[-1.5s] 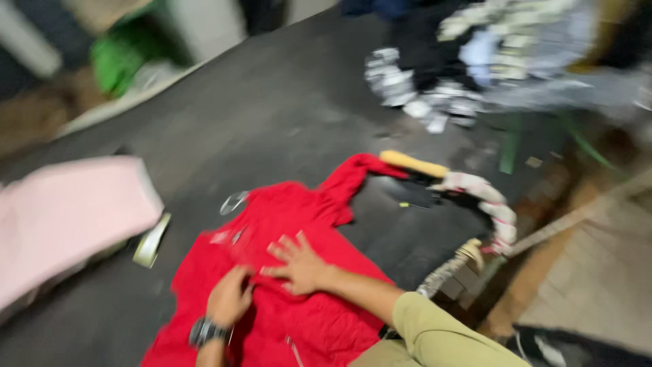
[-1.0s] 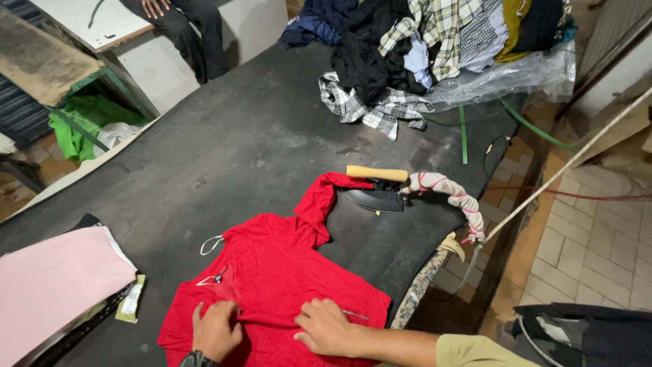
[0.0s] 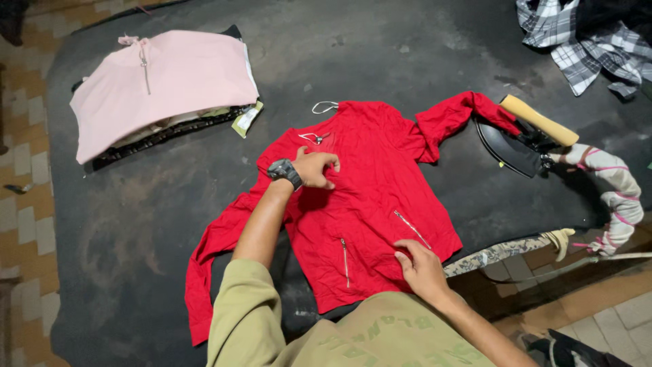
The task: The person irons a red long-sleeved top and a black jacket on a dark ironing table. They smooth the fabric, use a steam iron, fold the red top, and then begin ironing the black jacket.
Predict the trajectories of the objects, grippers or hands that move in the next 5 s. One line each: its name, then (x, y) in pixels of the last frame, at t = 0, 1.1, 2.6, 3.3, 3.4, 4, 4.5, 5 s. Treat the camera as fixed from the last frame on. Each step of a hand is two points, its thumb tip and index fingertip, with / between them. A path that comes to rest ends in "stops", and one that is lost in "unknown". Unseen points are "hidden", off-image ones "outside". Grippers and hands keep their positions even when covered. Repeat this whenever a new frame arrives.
steam iron with wooden handle: (517, 141) (517, 141) (496, 182) (428, 203) (426, 203) (371, 110) (350, 137) (343, 135)
left hand: (330, 186)/(333, 172) (353, 152)/(339, 142) (364, 138)/(352, 126) (391, 104)/(385, 105) (391, 112)/(383, 111) (305, 108)/(301, 109) (398, 218)/(385, 188) (407, 241)/(406, 208)
right hand: (398, 254)/(398, 243) (402, 268)/(404, 250) (510, 178)/(517, 158) (437, 204)/(443, 196) (438, 207)/(445, 197) (374, 113)/(383, 96) (354, 140)/(360, 117) (350, 143)/(345, 119)

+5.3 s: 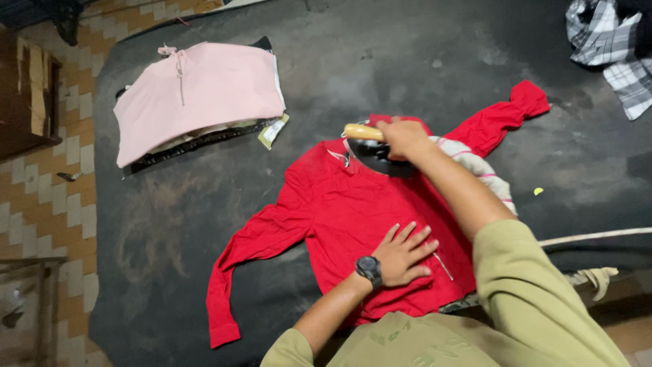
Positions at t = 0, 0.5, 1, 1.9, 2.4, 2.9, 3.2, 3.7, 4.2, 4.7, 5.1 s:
red long-sleeved top: (375, 214) (374, 221) (373, 221) (376, 220) (368, 223) (362, 213) (362, 214) (365, 222) (372, 218) stops
steam iron with wooden handle: (377, 149) (399, 215) (389, 224) (314, 158) (378, 215) (402, 219) (391, 216) (364, 210) (346, 203) (406, 133) (395, 125)
left hand: (429, 272)/(437, 242) (333, 180)/(333, 169) (332, 159)/(330, 147) (269, 181)/(265, 186) (306, 234)/(297, 247) (334, 256)/(315, 240) (301, 224)/(293, 231) (300, 220)/(275, 211) (296, 209)/(289, 208) (399, 213)/(381, 187) (401, 221)/(379, 199)
right hand: (387, 153)/(382, 132) (407, 210)/(412, 198) (393, 221)/(401, 211) (310, 165)/(319, 147) (389, 226)/(380, 197) (405, 210)/(411, 197) (392, 206)/(396, 196) (366, 198)/(365, 190) (352, 192)/(348, 181) (403, 126)/(415, 114) (393, 120)/(405, 107)

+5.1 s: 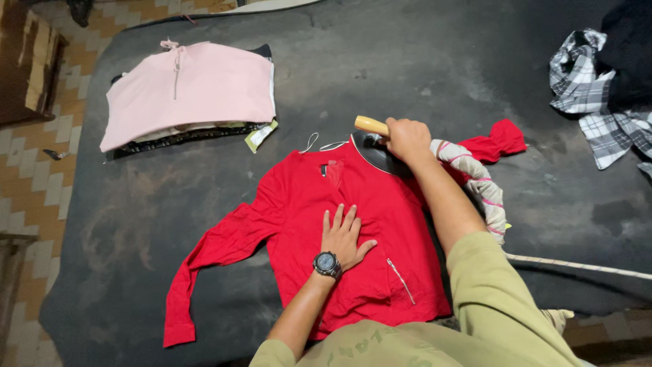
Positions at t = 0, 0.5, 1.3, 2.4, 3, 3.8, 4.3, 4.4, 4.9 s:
left hand: (375, 241)/(357, 217) (370, 240)/(357, 214) (367, 238)/(356, 215) (366, 238)/(355, 215) outside outside outside outside outside
right hand: (380, 141)/(393, 130) (375, 147)/(387, 137) (375, 146)/(385, 137) (375, 147)/(386, 138) (373, 146)/(386, 134) (403, 261)/(413, 250) stops

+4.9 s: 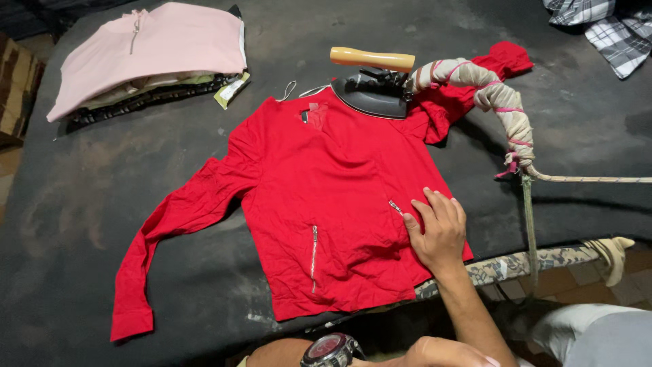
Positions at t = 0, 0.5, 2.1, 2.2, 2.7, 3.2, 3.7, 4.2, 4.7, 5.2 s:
left hand: outside/(504, 366) outside/(510, 363) outside outside (348, 316)/(342, 276) stops

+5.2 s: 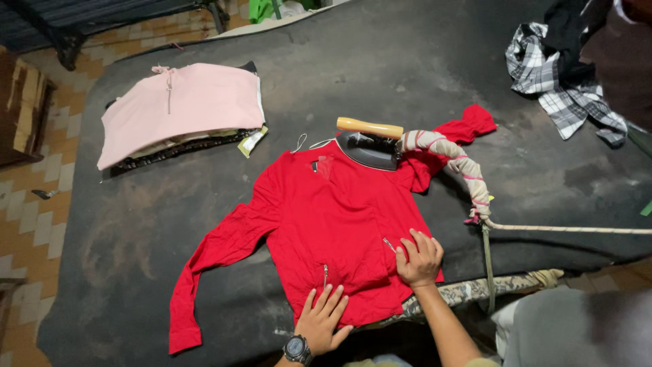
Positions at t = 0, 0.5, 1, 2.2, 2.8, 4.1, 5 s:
left hand: (350, 327)/(345, 296) (349, 327)/(344, 296) (350, 326)/(345, 296) (350, 327)/(345, 296) (351, 327)/(346, 297) (352, 323)/(347, 295) (296, 307)/(280, 288)
right hand: (399, 248)/(404, 239) (398, 248)/(404, 239) (399, 247)/(404, 239) (399, 247)/(404, 239) (400, 247)/(405, 239) (398, 242)/(404, 232) (428, 256)/(440, 246)

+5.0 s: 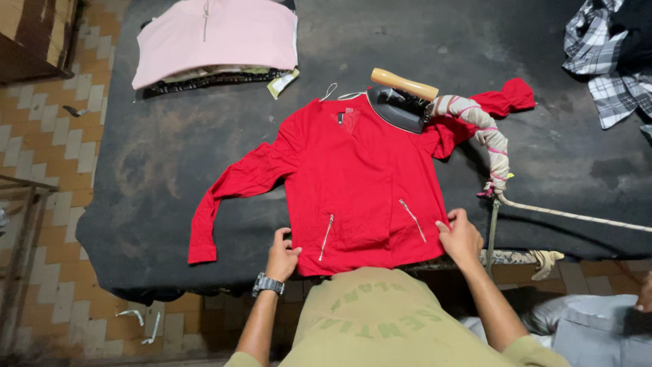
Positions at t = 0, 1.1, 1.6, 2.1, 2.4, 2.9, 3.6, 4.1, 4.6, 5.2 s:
steam iron with wooden handle: (399, 102) (374, 109) (454, 63) (475, 61) (475, 61) (475, 61) (475, 61) (471, 58) (448, 90) (415, 116)
left hand: (302, 248)/(290, 229) (391, 253)/(401, 228) (391, 254)/(398, 230) (390, 240)/(391, 219) (311, 159)/(328, 156) (289, 157)/(286, 152) (251, 165)/(240, 154) (259, 166)/(245, 163) (260, 159)/(252, 160) (265, 156)/(257, 154)
right hand: (436, 223)/(450, 215) (379, 104)/(386, 93) (456, 60)/(470, 33) (468, 118)/(475, 117) (389, 135)/(387, 126) (404, 129)/(395, 117) (409, 121)/(414, 113) (472, 67)/(483, 45) (453, 94)/(463, 83) (412, 120)/(428, 107)

